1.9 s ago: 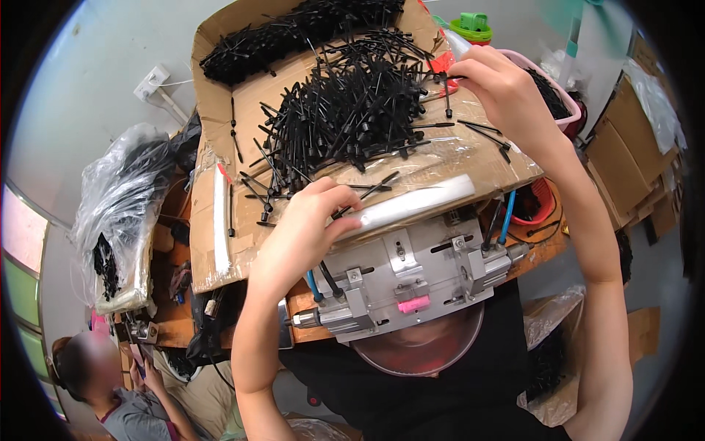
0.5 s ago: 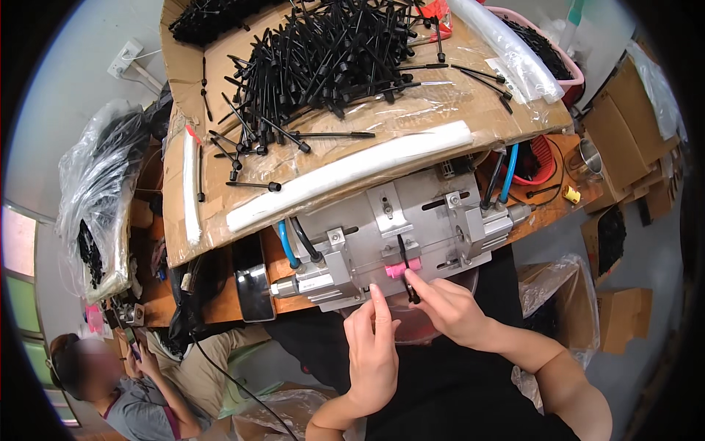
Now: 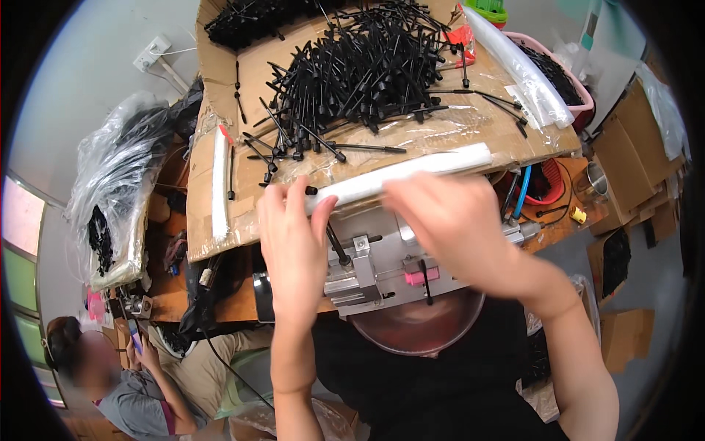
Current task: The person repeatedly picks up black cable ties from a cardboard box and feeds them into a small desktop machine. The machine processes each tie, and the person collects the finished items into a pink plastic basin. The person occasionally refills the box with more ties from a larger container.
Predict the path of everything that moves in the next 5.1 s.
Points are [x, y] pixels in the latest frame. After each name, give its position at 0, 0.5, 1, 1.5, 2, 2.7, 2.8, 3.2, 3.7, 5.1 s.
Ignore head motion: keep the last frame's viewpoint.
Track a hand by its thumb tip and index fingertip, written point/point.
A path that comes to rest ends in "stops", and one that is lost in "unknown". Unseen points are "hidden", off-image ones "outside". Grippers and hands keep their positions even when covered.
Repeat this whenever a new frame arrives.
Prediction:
black cable tie: [291, 187] [415, 267] [420, 259] hidden hidden hidden hidden hidden hidden hidden
black cable tie: [369, 148] [462, 138] [527, 202] [422, 276] hidden hidden hidden hidden hidden hidden
black cable tie: [323, 143] [323, 143] [323, 143] [335, 140] [419, 263] [423, 259] hidden hidden hidden hidden
black cable tie: hidden hidden hidden hidden hidden hidden hidden hidden [290, 74] [421, 260]
left hand: [323, 204]/[306, 177] [424, 324]/[419, 288] [428, 312]/[425, 274] [352, 169]/[347, 153] [432, 314]/[430, 273] [433, 312]/[427, 268] [426, 288]/[426, 240] [366, 132]/[362, 124] [276, 63]/[292, 68] [416, 314]/[432, 266]
right hand: [406, 219]/[398, 193] [461, 139]/[457, 120] [501, 255]/[512, 229] [433, 311]/[426, 277] [461, 301]/[468, 263] [471, 285]/[474, 253] [477, 245]/[478, 217] [412, 108]/[420, 98] [416, 93]/[420, 93] [469, 288]/[479, 252]

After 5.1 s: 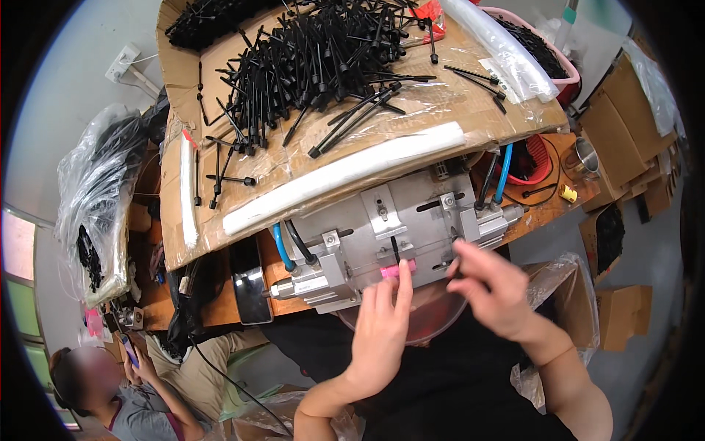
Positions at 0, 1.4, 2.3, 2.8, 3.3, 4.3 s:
black cable tie: [343, 125] [399, 250] hidden hidden hidden hidden
black cable tie: hidden [420, 43] [401, 263] [417, 308] hidden hidden
black cable tie: [232, 180] [232, 180] [249, 170] [334, 215] [400, 250] hidden
black cable tie: hidden hidden hidden hidden [501, 96] [402, 269]
left hand: [395, 309]/[406, 259] [413, 305]/[407, 268] [284, 190]/[272, 185] [250, 148]/[254, 139] [410, 303]/[406, 265] [376, 289]/[378, 266]
right hand: [449, 281]/[456, 243] [452, 45]/[423, 41] [410, 303]/[403, 271] [383, 87]/[398, 89] [513, 132]/[499, 107] [420, 310]/[423, 270]

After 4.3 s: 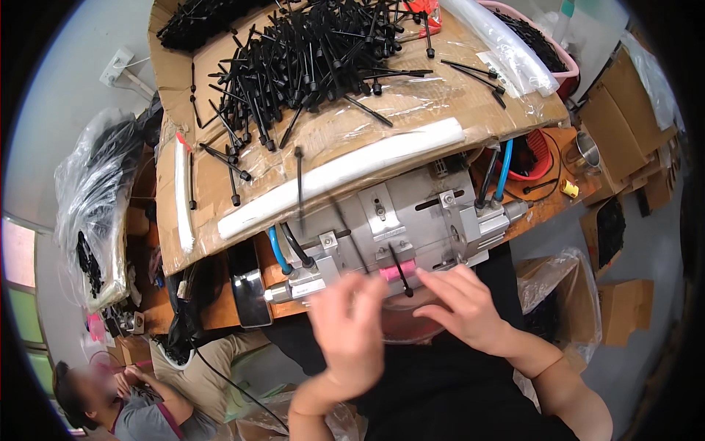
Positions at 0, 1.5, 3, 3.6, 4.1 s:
black cable tie: [300, 185] [388, 258] hidden hidden hidden
black cable tie: hidden [223, 186] [395, 254] hidden hidden
black cable tie: hidden hidden [208, 182] [200, 171] [238, 177]
left hand: [374, 291]/[375, 268] [402, 315]/[397, 275] [415, 303]/[406, 269] [212, 208]/[210, 195] [237, 209]/[238, 197]
right hand: [420, 310]/[421, 270] [501, 119]/[482, 99] [439, 294]/[450, 253] [406, 72]/[401, 66] [401, 95]/[397, 92]

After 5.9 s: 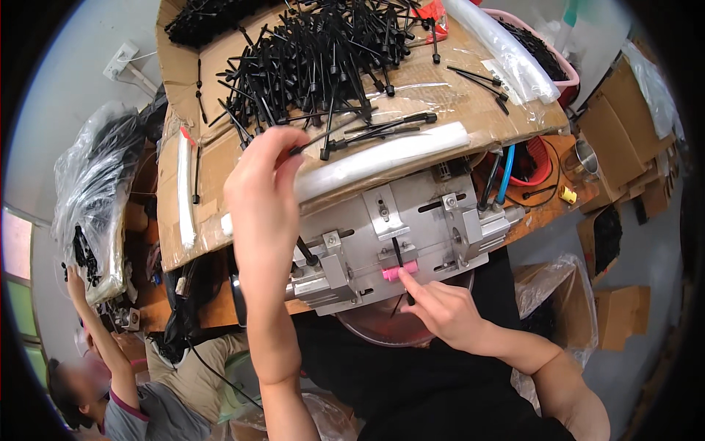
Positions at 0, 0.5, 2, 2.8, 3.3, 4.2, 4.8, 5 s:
black cable tie: [325, 133] [400, 255] hidden hidden hidden hidden hidden hidden
black cable tie: [328, 128] [328, 128] [396, 253] hidden hidden hidden hidden hidden
black cable tie: hidden hidden [419, 87] [404, 267] [404, 267] hidden hidden hidden
black cable tie: hidden hidden [366, 141] [366, 141] [363, 190] [403, 270] hidden hidden
black cable tie: [388, 126] [388, 126] [388, 126] [380, 117] [431, 67] [431, 259] [406, 262] [401, 262]
left hand: [295, 160]/[299, 141] [408, 312]/[407, 271] [401, 315]/[403, 267] [342, 221]/[356, 193] [332, 263]/[335, 217] [414, 313]/[393, 276] [396, 320]/[370, 280] [399, 316]/[376, 275]
right hand: [407, 306]/[401, 269] [342, 104]/[341, 102] [450, 88]/[440, 84] [430, 124]/[428, 111] [461, 95]/[444, 89] [433, 302]/[434, 267] [413, 308]/[410, 273] [409, 307]/[402, 273]

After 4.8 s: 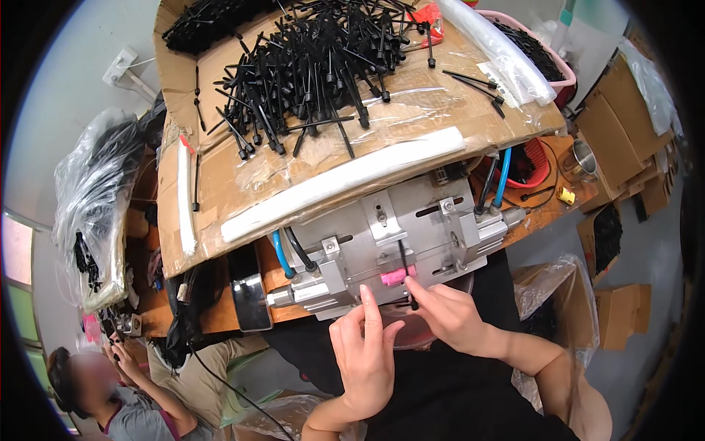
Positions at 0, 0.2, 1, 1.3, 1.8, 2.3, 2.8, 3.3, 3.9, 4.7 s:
black cable tie: hidden hidden hidden hidden [295, 139] [397, 260] [407, 275] hidden hidden hidden
black cable tie: hidden hidden hidden hidden [379, 18] [497, 73] [418, 270] [399, 276] hidden hidden
black cable tie: hidden hidden hidden hidden hidden hidden hidden [297, 165] [399, 255] hidden
black cable tie: hidden hidden hidden hidden hidden hidden hidden hidden [440, 37] [403, 270]
black cable tie: hidden hidden hidden hidden hidden hidden hidden hidden [350, 148] [386, 173]
left hand: [396, 324]/[368, 286] [399, 320]/[374, 280] [295, 170]/[296, 156] [302, 190]/[301, 161] [286, 149]/[280, 130] [401, 321]/[404, 278] [347, 185]/[352, 136] [291, 201]/[289, 178] [415, 306]/[406, 270] [396, 193]/[387, 178]
right hand: [413, 311]/[409, 278] [408, 311]/[401, 277] [387, 101]/[390, 97] [380, 105]/[372, 100] [410, 25]/[394, 17] [539, 113]/[519, 90] [425, 309]/[421, 278] [408, 231]/[403, 195] [460, 68]/[441, 58] [416, 302]/[410, 264]

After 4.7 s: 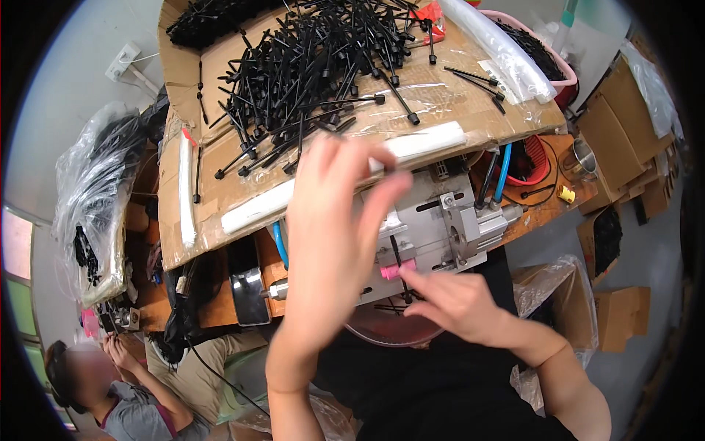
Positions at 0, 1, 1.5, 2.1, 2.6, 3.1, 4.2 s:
black cable tie: [380, 165] [397, 274] [397, 274] hidden hidden hidden hidden
black cable tie: [400, 98] [385, 100] [421, 62] [495, 87] [518, 130] [395, 266] hidden
black cable tie: hidden hidden [305, 129] [370, 251] [392, 251] hidden hidden
black cable tie: hidden hidden hidden [320, 252] [320, 252] [343, 237] [391, 254]
black cable tie: hidden hidden hidden [365, 134] [365, 134] [365, 134] [475, 134]
left hand: [390, 187]/[381, 171] [287, 169]/[289, 164] [273, 168]/[256, 100] [383, 302]/[373, 263] [406, 303]/[400, 264] [316, 283]/[321, 245] [400, 311]/[400, 268]
right hand: [412, 299]/[406, 260] [386, 108]/[382, 90] [453, 55]/[435, 65] [525, 106]/[501, 97] [527, 181]/[524, 165] [406, 309]/[400, 275] [485, 201]/[486, 177]

